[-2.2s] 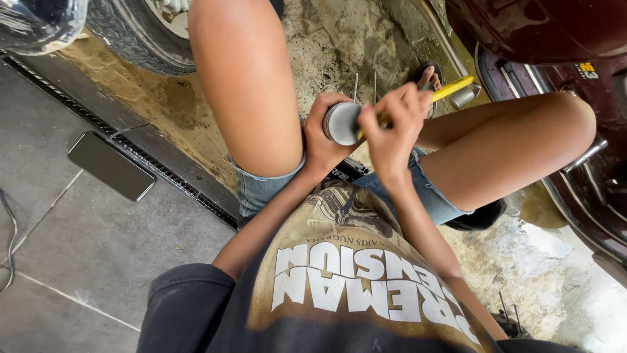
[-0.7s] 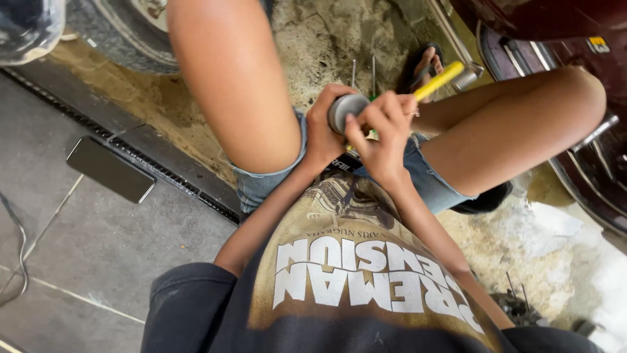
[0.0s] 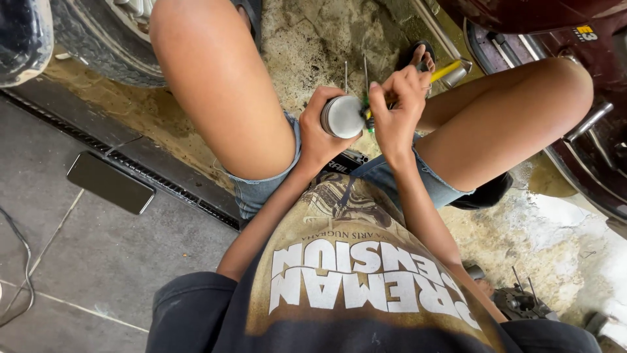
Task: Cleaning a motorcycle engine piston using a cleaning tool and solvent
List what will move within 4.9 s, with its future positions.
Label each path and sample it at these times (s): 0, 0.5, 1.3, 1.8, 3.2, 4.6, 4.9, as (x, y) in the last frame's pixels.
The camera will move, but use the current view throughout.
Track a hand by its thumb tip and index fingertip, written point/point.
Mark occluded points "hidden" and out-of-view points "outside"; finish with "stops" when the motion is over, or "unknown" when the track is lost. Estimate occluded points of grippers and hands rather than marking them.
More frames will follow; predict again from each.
yellow-handled cleaning brush: (416, 85) (414, 98) (403, 100) (416, 95) (427, 97) (408, 92) (397, 97)
right hand: (374, 83)/(384, 100) (364, 101)/(373, 119) (342, 119)/(355, 131) (364, 98)/(372, 114) (368, 96)/(379, 117) (350, 108)/(362, 123) (340, 123)/(352, 136)

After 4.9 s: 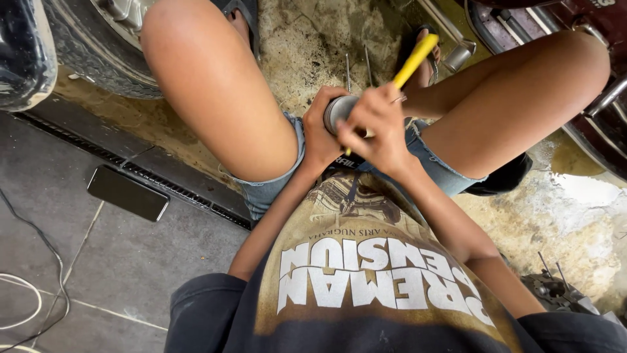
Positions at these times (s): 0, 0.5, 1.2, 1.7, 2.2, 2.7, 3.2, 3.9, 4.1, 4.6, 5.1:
silver metal engine piston: (339, 115) (343, 117) (340, 114) (339, 118) (341, 117) (344, 115) (346, 118) (343, 118) (353, 119) (346, 118) (342, 119)
yellow-handled cleaning brush: (396, 86) (413, 69) (400, 76) (398, 82) (414, 85) (411, 80) (414, 79) (410, 77) (418, 76) (409, 79) (399, 78)
left hand: (352, 113)/(347, 100) (364, 124)/(348, 97) (356, 120)/(345, 97) (354, 123)/(349, 99) (358, 126)/(347, 97) (361, 124)/(349, 95) (361, 130)/(350, 98) (367, 127)/(351, 100) (370, 128)/(356, 101) (363, 131)/(355, 101) (361, 129)/(356, 101)
right hand: (340, 117)/(353, 130) (353, 89)/(369, 102) (351, 102)/(364, 115) (338, 118)/(355, 127) (355, 100)/(371, 114) (362, 87)/(376, 106) (361, 93)/(375, 109) (355, 93)/(369, 108) (373, 80)/(388, 100) (354, 99)/(372, 113) (343, 114)/(361, 122)

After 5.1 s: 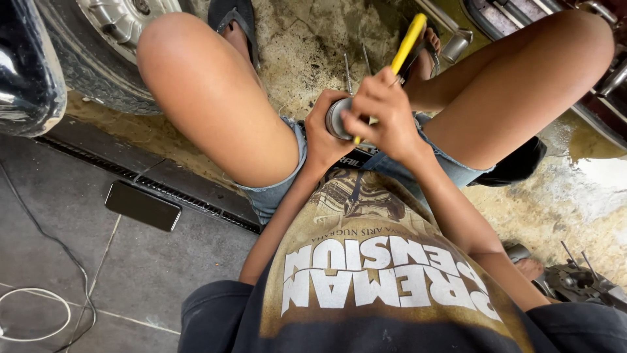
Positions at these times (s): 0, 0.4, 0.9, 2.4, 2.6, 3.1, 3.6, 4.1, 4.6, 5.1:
yellow-handled cleaning brush: (393, 74) (417, 67) (406, 70) (423, 67) (406, 80) (382, 94) (404, 81) (419, 72) (413, 69) (402, 76)
right hand: (340, 114)/(358, 121) (362, 78)/(382, 95) (353, 96)/(370, 111) (364, 77)/(385, 97) (349, 105)/(370, 121) (328, 136)/(344, 143) (341, 108)/(358, 119) (366, 82)/(385, 100) (360, 83)/(379, 101) (343, 111)/(365, 122)

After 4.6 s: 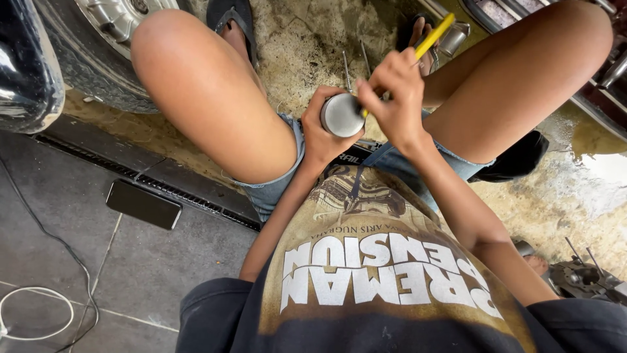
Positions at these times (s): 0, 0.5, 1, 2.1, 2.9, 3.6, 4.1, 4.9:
yellow-handled cleaning brush: (409, 62) (398, 69) (392, 75) (389, 74) (397, 62) (365, 79) (370, 73) (374, 67)
left hand: (364, 123)/(345, 95) (350, 122)/(341, 92) (348, 110)/(339, 98) (353, 116)/(345, 98) (362, 124)/(342, 97) (349, 110)/(343, 99) (353, 115)/(343, 104) (367, 127)/(346, 99)
right hand: (357, 77)/(376, 94) (340, 105)/(363, 116) (333, 110)/(356, 120) (331, 111)/(353, 122) (342, 85)/(360, 104) (316, 120)/(337, 128) (315, 128)/(339, 127) (327, 100)/(345, 115)

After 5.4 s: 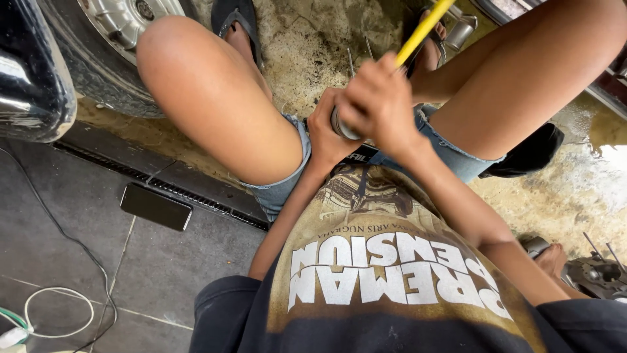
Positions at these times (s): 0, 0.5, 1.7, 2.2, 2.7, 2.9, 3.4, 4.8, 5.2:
silver metal engine piston: (341, 124) (350, 118) (340, 120) (345, 114) (344, 116) (350, 119) (337, 109) (324, 117) (326, 112)
yellow-handled cleaning brush: (400, 59) (405, 48) (405, 63) (411, 69) (416, 75) (422, 65) (430, 72) (387, 85) (389, 83)
left hand: (365, 117)/(351, 95) (364, 119)/(348, 97) (364, 117)/(346, 95) (363, 115)/(349, 96) (369, 117)/(355, 99) (374, 126)/(356, 96) (346, 116)/(348, 86) (321, 78)/(341, 91) (319, 75)/(338, 91)
right hand: (354, 78)/(369, 91) (339, 79)/(359, 93) (341, 87)/(360, 101) (352, 90)/(371, 111) (354, 91)/(371, 110) (365, 75)/(383, 94) (391, 72)/(398, 97) (330, 102)/(346, 118) (333, 98)/(350, 115)

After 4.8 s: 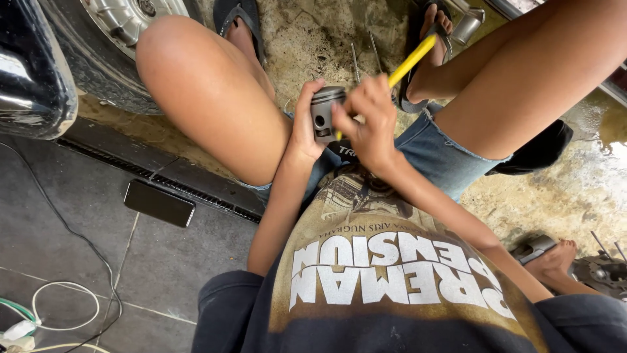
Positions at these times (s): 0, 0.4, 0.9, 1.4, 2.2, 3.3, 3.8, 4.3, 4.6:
silver metal engine piston: (327, 114) (329, 109) (332, 115) (329, 115) (350, 100) (333, 84) (339, 75) (363, 48) (350, 71)
yellow-handled cleaning brush: (391, 81) (394, 80) (400, 46) (380, 58) (430, 27) (395, 51) (414, 46) (440, 38) (423, 46)
left hand: (324, 75)/(345, 88) (322, 72)/(342, 88) (324, 77)/(335, 95) (326, 76)/(348, 97) (342, 86)/(355, 70) (330, 79)/(330, 68) (359, 87)/(319, 45) (243, 83)/(250, 27) (245, 82)/(258, 24)
right hand: (333, 99)/(349, 116) (336, 95)/(353, 112) (342, 69)/(358, 86) (334, 100)/(353, 114) (363, 58)/(373, 77) (343, 74)/(354, 92) (333, 108)/(347, 37) (354, 77)/(380, 28) (340, 100)/(360, 49)

